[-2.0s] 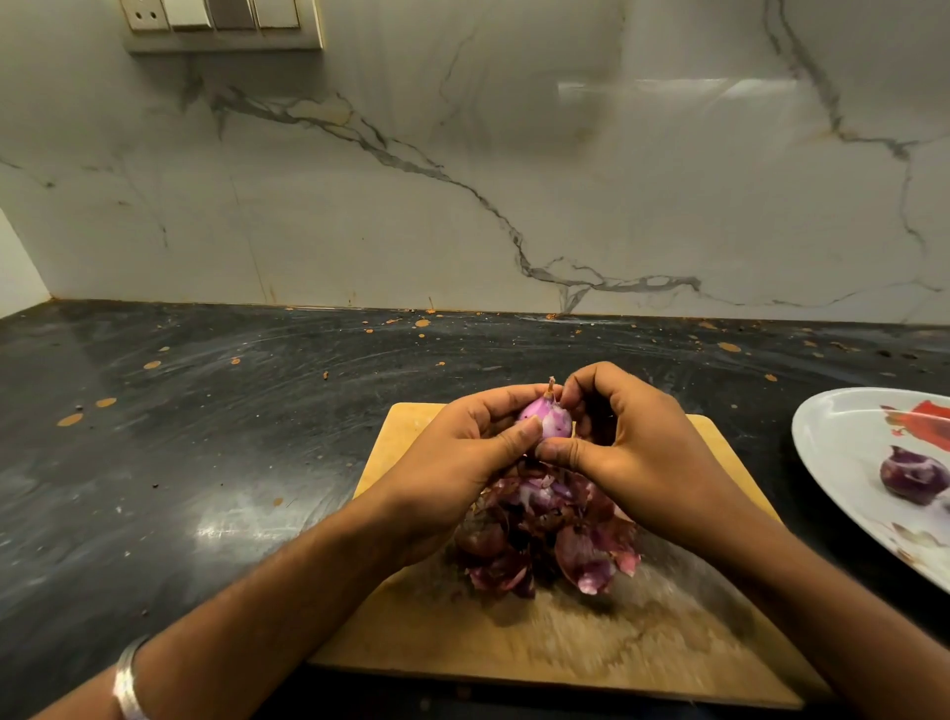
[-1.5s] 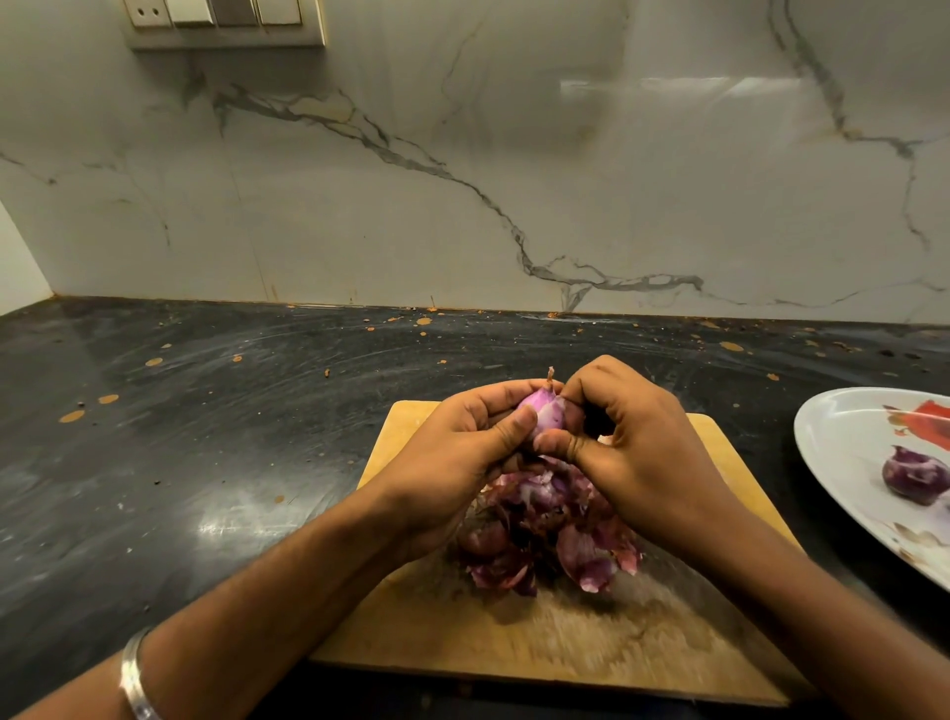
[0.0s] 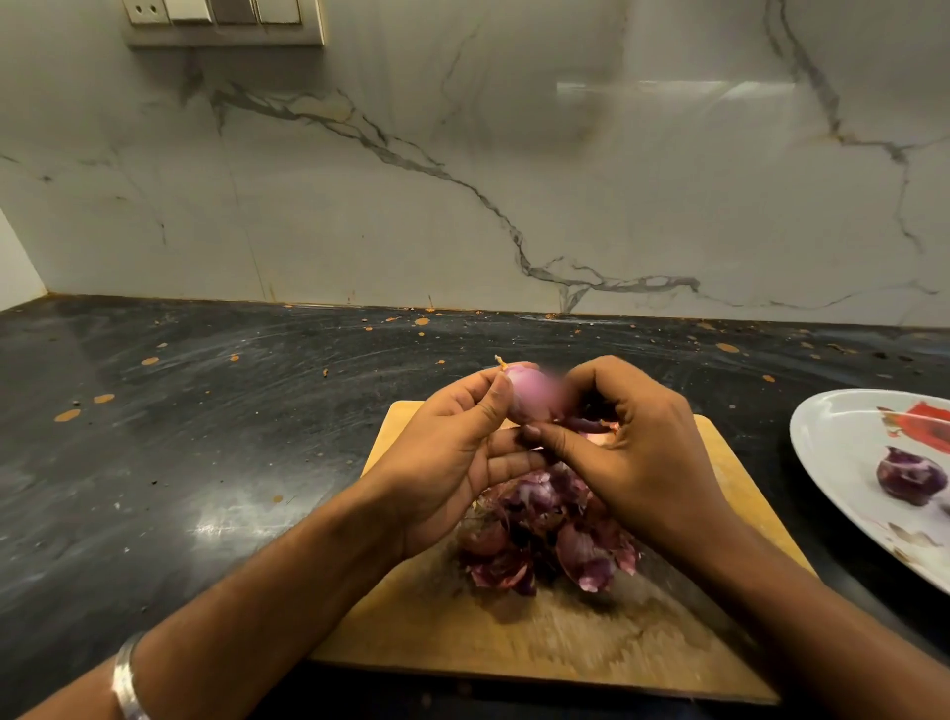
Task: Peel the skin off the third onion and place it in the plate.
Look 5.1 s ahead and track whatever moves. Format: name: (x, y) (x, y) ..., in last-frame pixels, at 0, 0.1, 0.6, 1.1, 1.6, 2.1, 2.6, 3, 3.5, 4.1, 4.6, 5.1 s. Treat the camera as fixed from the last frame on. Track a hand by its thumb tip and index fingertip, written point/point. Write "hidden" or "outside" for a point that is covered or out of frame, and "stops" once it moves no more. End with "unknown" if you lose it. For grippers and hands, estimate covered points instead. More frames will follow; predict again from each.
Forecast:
small purple onion: (533, 393) (532, 390) (526, 399) (519, 398) (507, 404) (507, 412) (506, 405) (514, 414) (514, 408) (525, 413) (527, 410) (536, 416)
left hand: (512, 381)/(546, 372) (510, 382)/(542, 371) (507, 388)/(531, 376) (516, 391)/(535, 371) (499, 374)/(512, 380) (504, 371)/(515, 397) (529, 396)/(518, 404) (549, 407)/(506, 421) (533, 403)/(527, 405) (544, 421)/(530, 410) (536, 415)/(536, 395) (550, 435)/(555, 401)
right hand: (528, 430)/(558, 409) (526, 431)/(558, 399) (530, 433)/(548, 418) (535, 421)/(555, 402) (539, 437)/(538, 428) (519, 454)/(534, 406) (539, 424)/(530, 376) (548, 433)/(547, 431) (542, 408)/(532, 374) (552, 416)/(543, 394) (557, 410)/(535, 366) (565, 396)/(554, 400)

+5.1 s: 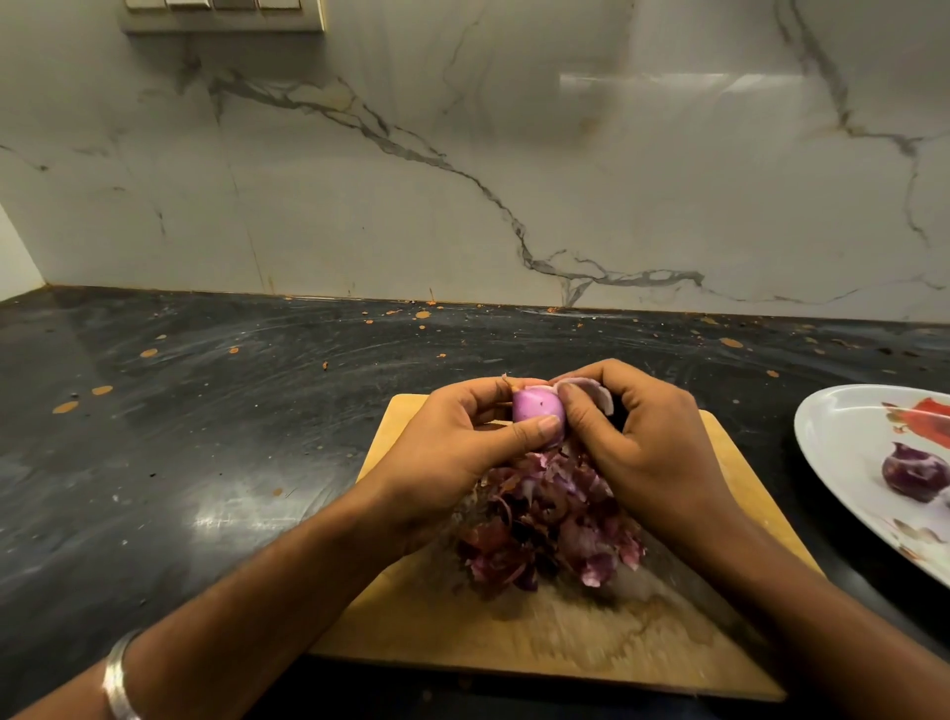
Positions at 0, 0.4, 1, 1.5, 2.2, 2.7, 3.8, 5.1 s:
small purple onion: (539, 410) (540, 409) (524, 406) (532, 393) (524, 397) (514, 396) (514, 384) (521, 414)
left hand: (553, 428)/(557, 395) (549, 437)/(542, 372) (531, 406)/(529, 380) (532, 398)/(541, 368) (519, 383)/(534, 387) (512, 368)/(520, 391) (510, 375)/(527, 368) (511, 368)/(544, 405)
right hand: (568, 390)/(557, 394) (569, 387)/(555, 381) (548, 405)/(547, 396) (550, 407)/(563, 412) (558, 427)/(574, 430) (529, 424)/(563, 404) (564, 423)/(564, 422) (577, 433)/(554, 418)

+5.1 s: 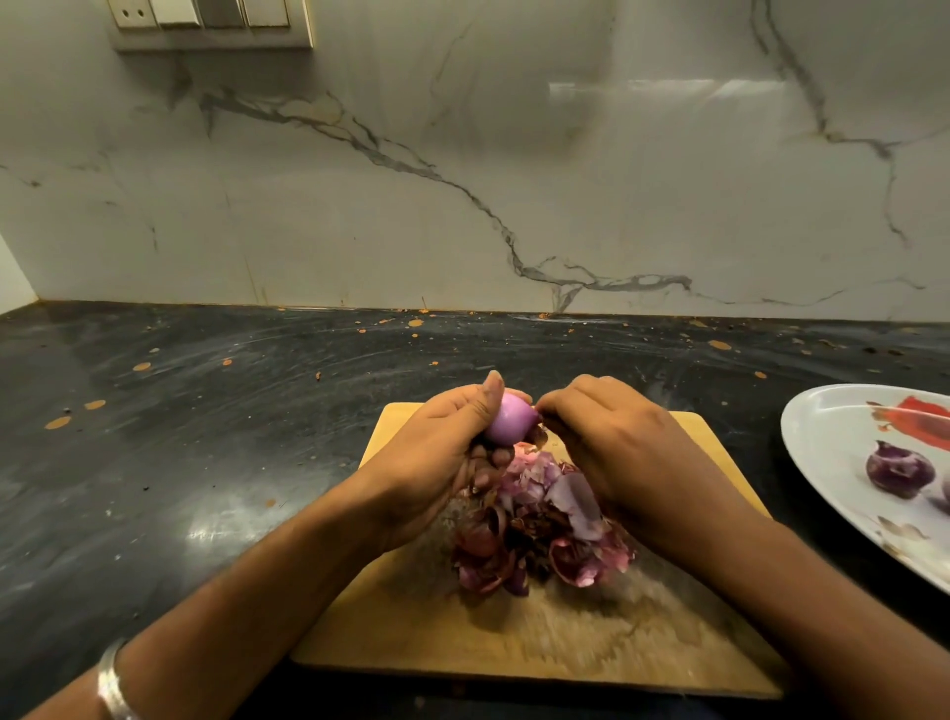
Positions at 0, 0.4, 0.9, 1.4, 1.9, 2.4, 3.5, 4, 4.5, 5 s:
small purple onion: (511, 420) (514, 435) (515, 417) (529, 415) (509, 402) (531, 434) (535, 435) (527, 442) (525, 451) (532, 446)
left hand: (499, 376)/(533, 411) (533, 395)/(538, 436) (533, 417)/(540, 399) (548, 422)/(535, 397) (517, 402)/(526, 378) (535, 416)/(549, 400) (540, 419)/(552, 401) (530, 402)/(539, 401) (520, 387)/(533, 401) (532, 407)/(540, 401)
right hand: (567, 438)/(543, 424) (547, 443)/(568, 452) (557, 409)/(565, 440) (566, 400)/(566, 428) (555, 399)/(563, 419) (549, 400)/(554, 388) (556, 394)/(561, 386) (547, 399)/(541, 394) (537, 399)/(538, 408) (546, 397)/(544, 404)

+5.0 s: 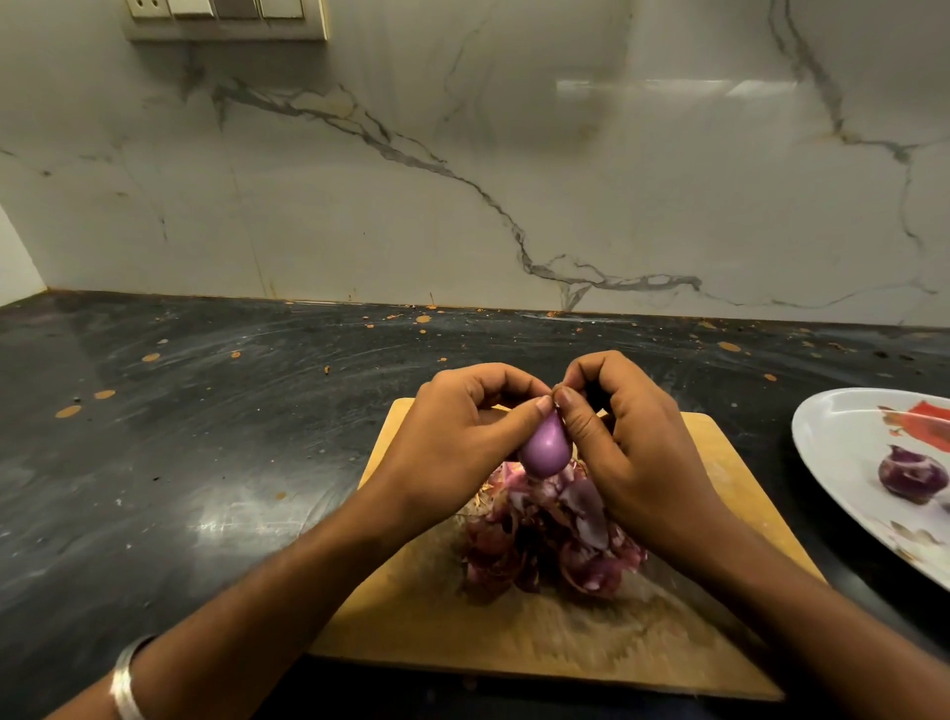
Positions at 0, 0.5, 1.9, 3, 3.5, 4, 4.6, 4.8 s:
small purple onion: (545, 444) (539, 449) (531, 456) (557, 418) (560, 430) (558, 428) (577, 403) (574, 406)
left hand: (545, 404)/(553, 399) (534, 404)/(549, 409) (537, 404)/(545, 410) (519, 390)/(531, 395) (525, 399)/(542, 416) (519, 403)/(550, 419) (524, 406)/(512, 448) (544, 420)/(537, 440)
right hand: (559, 394)/(558, 401) (554, 398)/(554, 407) (550, 417)/(553, 418) (538, 411)/(548, 376) (535, 424)/(553, 398) (532, 432)/(562, 406) (567, 392)/(565, 379) (583, 378)/(555, 381)

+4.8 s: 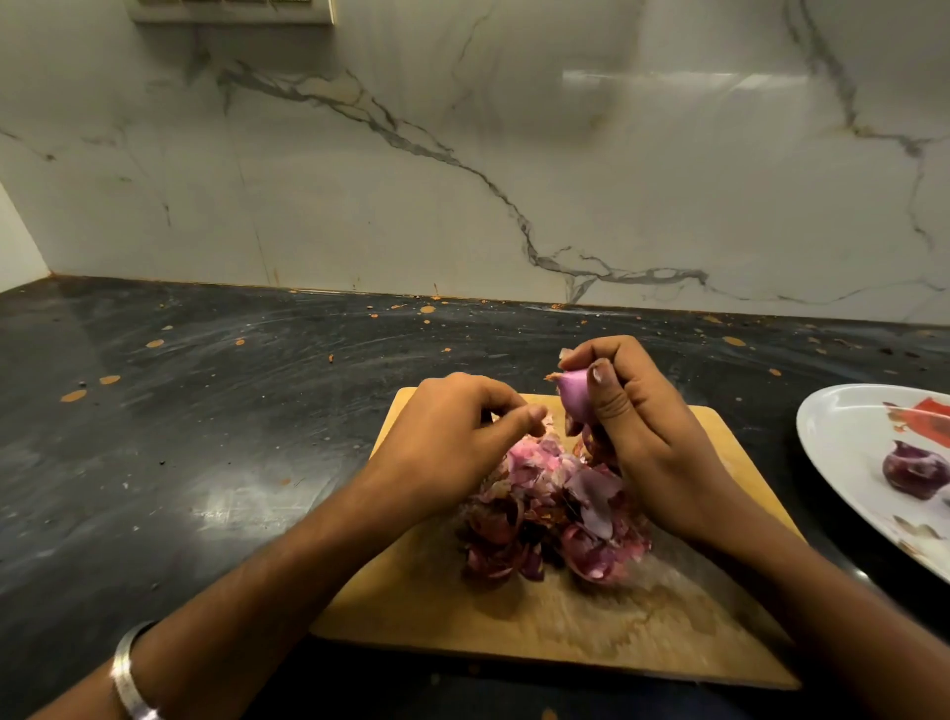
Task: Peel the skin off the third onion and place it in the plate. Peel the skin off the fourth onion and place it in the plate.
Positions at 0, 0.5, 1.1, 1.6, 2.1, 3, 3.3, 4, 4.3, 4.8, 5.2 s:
small purple onion: (582, 395) (583, 396) (869, 411) outside outside stops
reddish-brown onion: hidden hidden hidden (639, 444) (639, 444) (611, 422) (577, 407) (568, 408) (557, 402) (581, 413) (557, 403)
left hand: (549, 410)/(542, 429) (567, 417)/(555, 380) (860, 420)/(842, 377) outside outside (599, 430)/(594, 388) (579, 425)/(570, 375) (567, 392)/(581, 368) (560, 384)/(571, 370) (568, 387)/(598, 375) (559, 374)/(581, 371)
right hand: (591, 368)/(562, 371) (569, 389)/(560, 370) (873, 423)/(870, 367) outside outside (590, 450)/(594, 388) (571, 446)/(567, 373) (606, 385)/(596, 396) (592, 412)/(596, 395) (630, 389)/(615, 409) (593, 401)/(594, 413)

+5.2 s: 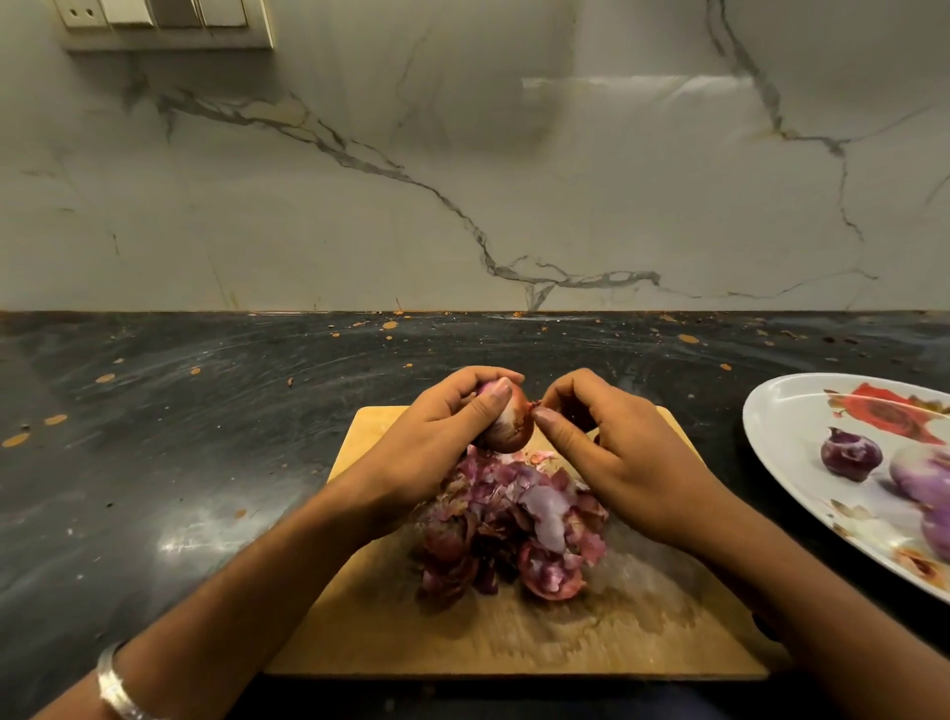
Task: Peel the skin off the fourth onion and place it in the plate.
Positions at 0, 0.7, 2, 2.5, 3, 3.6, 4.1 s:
reddish-brown onion: (503, 417) (515, 435) (519, 439) (495, 422) (503, 437) (512, 429) (506, 424)
left hand: (502, 389)/(528, 382) (508, 396)/(542, 399) (508, 401)/(540, 402) (491, 389)/(521, 387) (509, 405)/(530, 399) (500, 395)/(531, 390) (501, 392)/(526, 386)
right hand: (539, 412)/(542, 423) (544, 414)/(556, 442) (544, 407)/(566, 454) (540, 435)/(537, 425) (530, 435)/(539, 451) (548, 407)/(547, 430) (542, 418)/(549, 427)

